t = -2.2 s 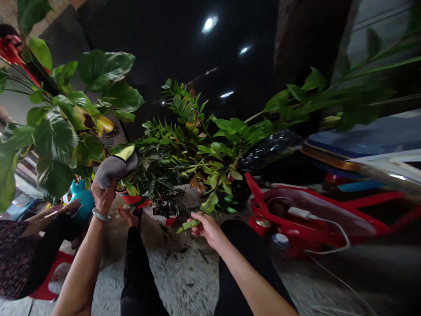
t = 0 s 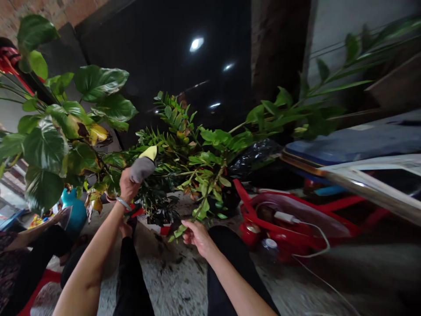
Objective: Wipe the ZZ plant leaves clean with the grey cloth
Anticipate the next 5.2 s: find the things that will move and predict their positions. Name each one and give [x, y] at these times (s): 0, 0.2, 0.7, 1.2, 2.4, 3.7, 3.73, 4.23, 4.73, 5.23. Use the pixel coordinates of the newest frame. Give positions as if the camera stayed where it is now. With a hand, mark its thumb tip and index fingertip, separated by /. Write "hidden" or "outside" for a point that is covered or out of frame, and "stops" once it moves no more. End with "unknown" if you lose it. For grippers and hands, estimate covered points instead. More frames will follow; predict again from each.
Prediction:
grey and yellow cloth: [143, 166] [156, 190] [162, 205] [157, 204] [155, 218] [147, 204] [150, 214] [139, 199] [145, 211] [166, 230]
left hand: [139, 180]/[139, 177] [147, 193]/[148, 186] [152, 207]/[154, 201] [145, 207]/[149, 201] [144, 213]/[145, 206] [138, 213]/[139, 206] [141, 219]/[142, 211] [137, 207]/[137, 201] [147, 224]/[145, 212] [177, 259]/[174, 236]
right hand: [181, 222]/[185, 226] [182, 223]/[187, 227] [182, 223]/[187, 226] [182, 223]/[188, 227] [183, 225]/[188, 228] [183, 228]/[188, 230] [183, 228]/[188, 231] [183, 234]/[186, 232] [146, 236]/[148, 219] [168, 242]/[167, 237]

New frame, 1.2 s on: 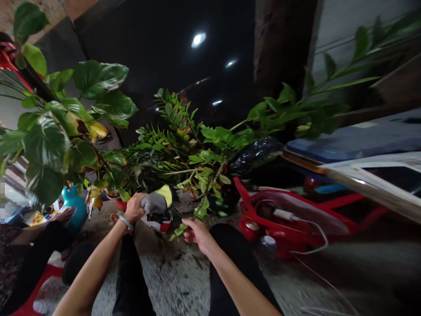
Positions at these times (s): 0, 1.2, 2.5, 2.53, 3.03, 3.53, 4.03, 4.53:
grey and yellow cloth: [157, 201] [154, 214] [146, 201] [149, 210] [139, 196] [144, 208] [165, 226] [177, 233]
small leafy green sprig: [179, 231] [180, 232] [180, 236] [181, 236] [172, 223] hidden hidden hidden
left hand: [145, 204]/[149, 197] [143, 210]/[144, 203] [138, 210]/[138, 203] [141, 215]/[142, 208] [137, 204]/[136, 198] [146, 220]/[145, 209] [176, 254]/[174, 232] [184, 271]/[189, 250]
right hand: [181, 220]/[187, 223] [182, 222]/[187, 224] [182, 224]/[187, 227] [183, 225]/[187, 227] [182, 230]/[185, 228] [146, 232]/[148, 215] [167, 238]/[167, 232] [170, 239]/[170, 234]

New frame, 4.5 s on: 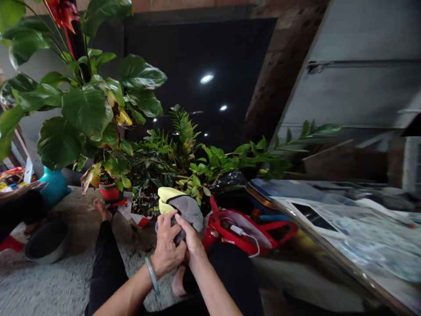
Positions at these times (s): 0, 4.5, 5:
grey and yellow cloth: [181, 212] [158, 205] [156, 204]
left hand: [180, 240]/[189, 225] [140, 227]/[138, 230] [135, 197]/[138, 195]
right hand: [177, 214]/[173, 213] [157, 200]/[162, 195] [154, 193]/[158, 190]

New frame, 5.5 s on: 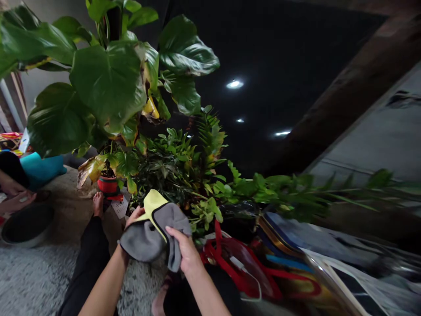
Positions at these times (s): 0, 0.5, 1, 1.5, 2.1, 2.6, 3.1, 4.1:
grey and yellow cloth: [157, 230] [160, 226] [153, 219] [164, 226] [158, 213] [155, 215] [164, 225] [150, 220]
left hand: [141, 206]/[149, 207] [139, 211]/[143, 210] [129, 210]/[137, 209] [131, 212]/[141, 211] [126, 212]/[139, 212] [128, 212]/[139, 210] [127, 211]/[141, 210] [130, 214]/[139, 217]
right hand: [167, 224]/[171, 219] [167, 218]/[170, 218] [161, 218]/[164, 220] [172, 218]/[174, 217] [159, 211]/[163, 206] [160, 213]/[164, 207] [169, 220]/[174, 216] [152, 219]/[155, 215]

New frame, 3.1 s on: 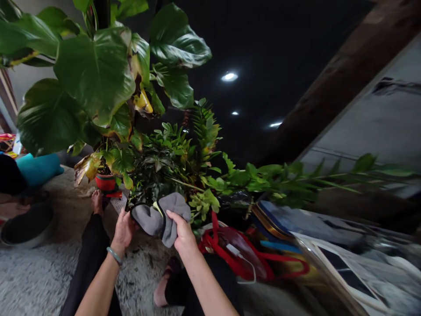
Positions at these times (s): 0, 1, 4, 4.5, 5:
grey and yellow cloth: [161, 219] [148, 215] [163, 220] stops
left hand: [125, 207]/[138, 206] [128, 210]/[137, 212] [145, 218]/[142, 213] [141, 218]/[137, 216] [136, 218]/[131, 217]
right hand: [166, 213]/[170, 210] [149, 213]/[152, 209] [162, 213]/[164, 210] [159, 216]/[161, 212] [162, 218]/[164, 214]

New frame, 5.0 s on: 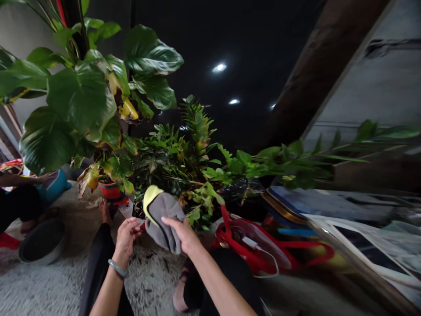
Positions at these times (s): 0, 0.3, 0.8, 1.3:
grey and yellow cloth: [164, 219] [172, 184] [163, 187] [168, 190]
right hand: [162, 218]/[165, 213] [165, 191]/[168, 187] [162, 194]/[165, 188] [168, 196]/[172, 191]

